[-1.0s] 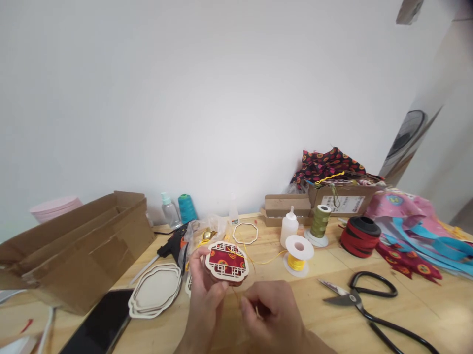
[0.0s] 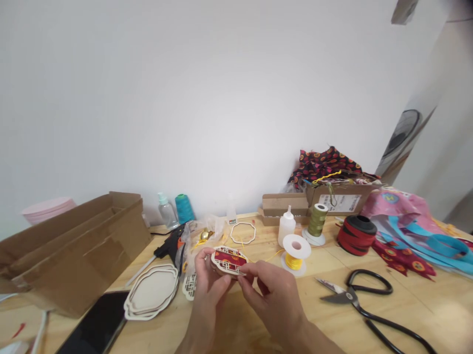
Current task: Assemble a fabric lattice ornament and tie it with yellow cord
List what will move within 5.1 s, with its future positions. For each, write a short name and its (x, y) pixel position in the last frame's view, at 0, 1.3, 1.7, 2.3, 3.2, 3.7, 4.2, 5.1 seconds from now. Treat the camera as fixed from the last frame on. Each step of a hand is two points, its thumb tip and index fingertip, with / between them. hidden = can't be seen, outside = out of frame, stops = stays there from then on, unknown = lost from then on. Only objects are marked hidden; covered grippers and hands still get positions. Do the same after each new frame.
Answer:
wooden lattice ornament with red fabric and cord loops: (230, 261) (227, 269) (226, 268) (226, 266) (252, 250) (253, 249) (258, 247) (239, 270)
left hand: (230, 270)/(214, 252) (228, 272)/(212, 260) (225, 272)/(211, 258) (230, 278)/(209, 255) (244, 276)/(242, 289) (237, 268)/(241, 277) (234, 268)/(236, 277) (245, 272)/(241, 265)
right hand: (243, 277)/(239, 274) (236, 293)/(236, 299) (233, 298)/(229, 302) (246, 263)/(249, 271) (252, 253)/(259, 251) (254, 251)/(261, 249) (257, 249)/(263, 247) (247, 255)/(245, 255)

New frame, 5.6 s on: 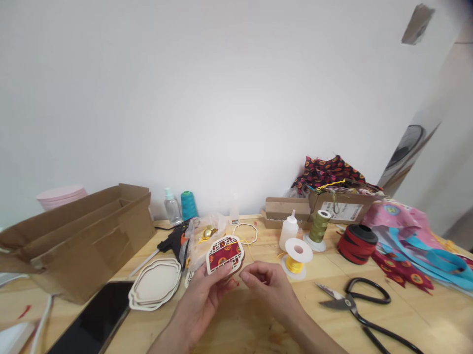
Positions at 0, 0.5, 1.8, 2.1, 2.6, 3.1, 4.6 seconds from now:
left hand: (233, 265)/(229, 255) (239, 264)/(233, 252) (239, 269)/(229, 250) (240, 268)/(230, 248) (243, 268)/(233, 249) (244, 269)/(235, 250) (238, 266)/(228, 249)
right hand: (242, 272)/(241, 282) (239, 275)/(241, 281) (243, 271)/(249, 281) (242, 270)/(245, 279) (247, 269)/(250, 276) (243, 276)/(241, 279) (247, 266)/(252, 276)

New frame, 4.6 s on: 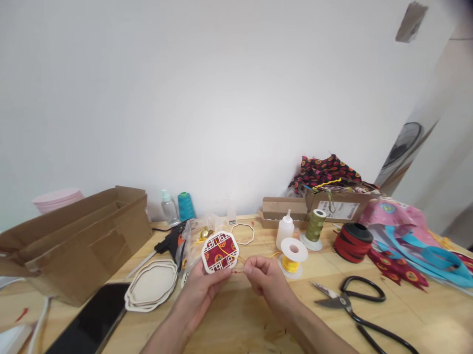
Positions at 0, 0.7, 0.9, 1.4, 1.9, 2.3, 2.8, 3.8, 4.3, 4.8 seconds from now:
wooden lattice ornament with red fabric and cord loops: (220, 254) (231, 257) (234, 260) (241, 252) (265, 235) (266, 236) (273, 234) (248, 260) (247, 275) (248, 272)
left hand: (233, 266)/(224, 250) (244, 276)/(233, 253) (248, 280)/(237, 254) (240, 263)/(243, 250) (258, 282)/(258, 293) (246, 285)/(245, 296) (230, 307)/(228, 313) (246, 260)/(242, 300) (239, 261)/(236, 293) (249, 276)/(241, 292)
right hand: (241, 266)/(247, 276) (238, 270)/(237, 266) (240, 260)/(239, 266) (251, 237)/(251, 243) (279, 224)/(278, 232) (280, 226)/(279, 234) (289, 223)/(287, 230) (261, 241)/(259, 246) (250, 247)/(252, 250) outside

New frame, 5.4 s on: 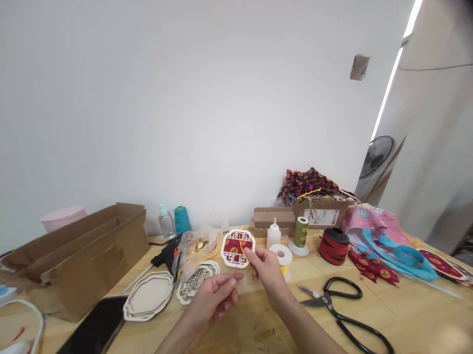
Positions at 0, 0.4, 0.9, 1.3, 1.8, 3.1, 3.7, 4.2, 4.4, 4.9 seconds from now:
wooden lattice ornament with red fabric and cord loops: (238, 249) (241, 244) (234, 265) (233, 267) (234, 278) (233, 310) stops
left hand: (238, 276)/(241, 281) (226, 278)/(229, 285) (227, 273)/(229, 277) (223, 269)/(226, 266) (235, 278)/(227, 250) (242, 274)/(248, 280) (240, 274)/(246, 277) (239, 274)/(244, 280) (240, 277)/(246, 284) (236, 264)/(240, 281)
right hand: (244, 247)/(246, 264) (247, 244)/(247, 260) (242, 252)/(239, 273) (233, 264)/(243, 279) (236, 263)/(229, 265) (244, 248)/(239, 260) (247, 246)/(241, 259) (249, 245)/(243, 255) (248, 247)/(244, 256) (248, 245)/(242, 248)

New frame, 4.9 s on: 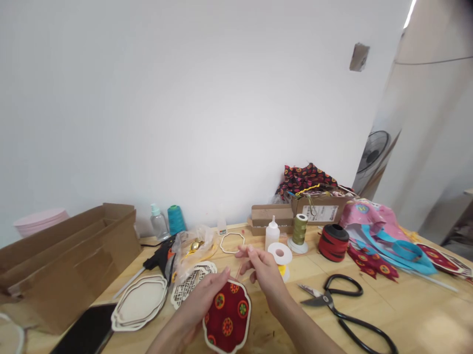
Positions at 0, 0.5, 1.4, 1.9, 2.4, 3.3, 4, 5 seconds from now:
wooden lattice ornament with red fabric and cord loops: (227, 317) (228, 265) (226, 261) (234, 260) (228, 271) (213, 296) (208, 325) (249, 306)
left hand: (233, 266)/(238, 283) (226, 265)/(231, 256) (214, 254)/(225, 252) (224, 266)/(224, 248) (223, 275)/(228, 270) (219, 262)/(222, 266) (231, 291)/(229, 295) (228, 267)/(236, 267)
right hand: (246, 245)/(240, 248) (235, 262)/(229, 256) (229, 282)/(214, 286) (241, 256)/(234, 258) (232, 271)/(228, 275) (233, 274)/(232, 263) (224, 285)/(217, 290) (230, 277)/(233, 281)

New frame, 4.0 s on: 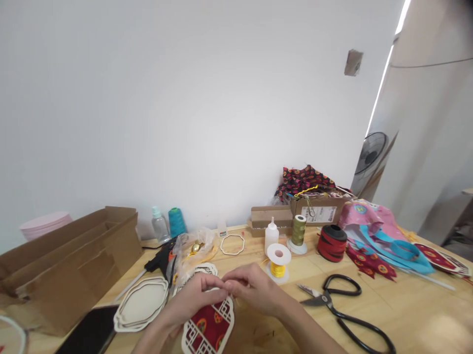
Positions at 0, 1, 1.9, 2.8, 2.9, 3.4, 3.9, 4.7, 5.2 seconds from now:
wooden lattice ornament with red fabric and cord loops: (208, 325) (248, 305) (236, 317) (232, 285) (233, 283) (233, 288) (230, 283) (229, 281) (242, 306)
left hand: (231, 291)/(230, 296) (228, 268)/(236, 268) (239, 278)/(247, 284) (241, 287)/(248, 274) (240, 286)/(246, 268) (243, 288)/(250, 278) (237, 283)/(239, 263) (237, 282)/(241, 275) (247, 299)/(248, 290)
right hand: (224, 285)/(217, 290) (230, 277)/(233, 281) (235, 264)/(239, 274) (246, 265)/(245, 282) (246, 265)/(245, 281) (246, 264)/(247, 281) (246, 270)/(247, 286) (246, 272)/(246, 288) (249, 258)/(252, 276)

